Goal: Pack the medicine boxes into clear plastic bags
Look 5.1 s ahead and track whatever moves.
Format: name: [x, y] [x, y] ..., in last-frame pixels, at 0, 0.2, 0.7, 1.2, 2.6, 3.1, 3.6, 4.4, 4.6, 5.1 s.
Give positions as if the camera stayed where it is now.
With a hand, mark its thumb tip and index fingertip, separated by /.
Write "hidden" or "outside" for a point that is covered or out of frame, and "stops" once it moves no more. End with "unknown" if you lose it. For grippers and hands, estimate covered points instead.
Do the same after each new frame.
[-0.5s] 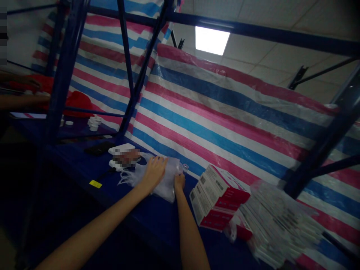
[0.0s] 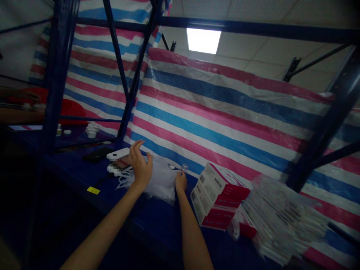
pink and white medicine box: [245, 224] [245, 224] [245, 224] [245, 224] hidden hidden hidden [243, 246] [250, 260] [253, 267]
clear plastic bag: [237, 225] [237, 225] [237, 225] [237, 225] hidden hidden hidden [247, 256] outside outside
left hand: [152, 155]/[149, 143] [159, 163]/[165, 160] [169, 185]/[177, 177] [170, 191]/[173, 185] [165, 169]/[166, 168] [165, 170]/[168, 164] [166, 173]/[169, 170] [165, 175]/[168, 170] [165, 174]/[168, 167] [201, 207]/[204, 209]

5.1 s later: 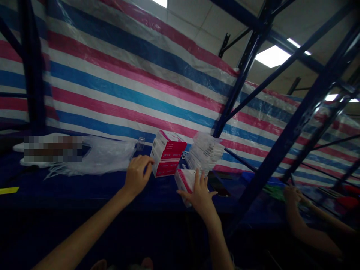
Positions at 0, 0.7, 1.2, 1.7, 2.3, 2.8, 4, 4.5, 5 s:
pink and white medicine box: [188, 185] [198, 199] [149, 180] [128, 180] [131, 186] [128, 187] [125, 189] stops
clear plastic bag: [188, 187] [200, 203] [152, 183] [133, 182] [134, 188] [131, 190] [129, 188] [130, 187] [127, 191]
left hand: [150, 163]/[154, 165] [181, 185]/[199, 204] [136, 158]/[144, 166] [122, 157]/[126, 162] [133, 174]/[131, 172] [133, 173]/[128, 171] [122, 167]/[120, 168] [115, 171]/[114, 172] [121, 170]/[119, 170]
right hand: [182, 189]/[199, 170] [207, 209]/[203, 178] [160, 194]/[156, 162] [137, 194]/[132, 161] [137, 175]/[134, 169] [135, 175]/[134, 169] [139, 175]/[140, 174] [148, 173]/[148, 171] [150, 170]/[151, 168]

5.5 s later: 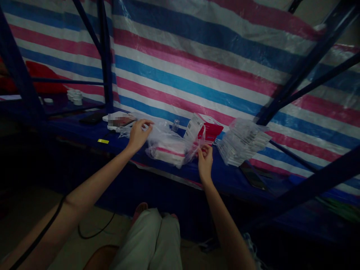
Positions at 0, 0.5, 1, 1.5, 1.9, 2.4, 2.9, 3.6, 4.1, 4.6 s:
clear plastic bag: [170, 147] [168, 159] [172, 162] [169, 164] [169, 163] [167, 160] stops
left hand: [154, 129]/[155, 125] [169, 150]/[172, 149] [164, 161]/[161, 157] [154, 150]/[154, 141] [157, 143]/[158, 143] [162, 140]/[166, 139] [160, 137]/[163, 137] [164, 137]/[166, 139] [161, 138]/[164, 139] [160, 139]/[162, 138]
right hand: [200, 148]/[202, 146] [176, 146]/[172, 143] [180, 161]/[180, 161] [189, 165]/[188, 160] [188, 153]/[183, 147] [184, 150]/[183, 144] [184, 151]/[182, 144] [185, 148]/[183, 144] [181, 146]/[181, 140] [187, 171]/[186, 151]

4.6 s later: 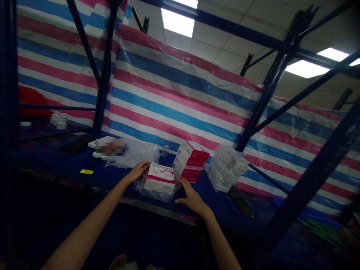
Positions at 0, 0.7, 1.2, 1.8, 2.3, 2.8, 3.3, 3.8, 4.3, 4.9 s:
pink and white medicine box: [160, 179] [162, 180] [162, 180] [165, 164] [184, 155] [200, 146] [199, 144] stops
clear plastic bag: [157, 191] [157, 192] [160, 193] [160, 187] [152, 180] stops
left hand: [150, 166]/[153, 165] [150, 179]/[148, 170] [151, 193]/[149, 182] [149, 176]/[147, 169] [163, 170]/[161, 149] [200, 154]/[193, 138] [197, 150]/[192, 143] unknown
right hand: [178, 202]/[178, 178] [157, 180]/[156, 158] [160, 187]/[156, 162] [165, 159]/[170, 151] unknown

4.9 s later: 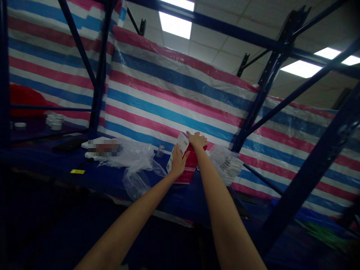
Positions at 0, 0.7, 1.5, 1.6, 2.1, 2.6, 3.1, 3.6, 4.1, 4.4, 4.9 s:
left hand: [188, 152]/[178, 144] [181, 165]/[175, 153] [181, 167]/[171, 155] [181, 168]/[171, 156] [180, 168]/[172, 156] [180, 168]/[173, 157] [179, 168]/[175, 158] [178, 169]/[174, 158] [180, 173]/[173, 163] [176, 175]/[172, 165] [175, 176]/[171, 166]
right hand: [188, 131]/[198, 133] [182, 154]/[205, 154] [181, 156]/[204, 154] [181, 156]/[203, 156] [176, 164]/[202, 161] [177, 164]/[203, 162] [176, 163]/[202, 161] [177, 163]/[202, 161] [176, 166]/[201, 166] [173, 170]/[199, 170] [175, 172]/[199, 169]

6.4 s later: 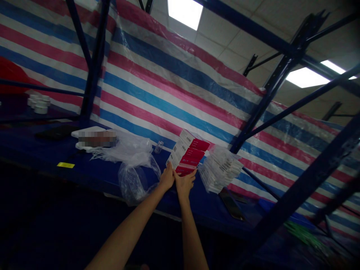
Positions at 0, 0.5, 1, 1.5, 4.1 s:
clear plastic bag: [138, 178] [138, 178] [138, 178] [138, 178] [154, 163]
left hand: [178, 174]/[170, 163] [178, 173]/[170, 161] [178, 174]/[170, 162] [179, 174]/[170, 162] [158, 163]/[156, 163]
right hand: [174, 170]/[196, 171] [175, 171]/[197, 171] [175, 171]/[196, 171] [180, 170]/[198, 171] [184, 215]/[176, 205]

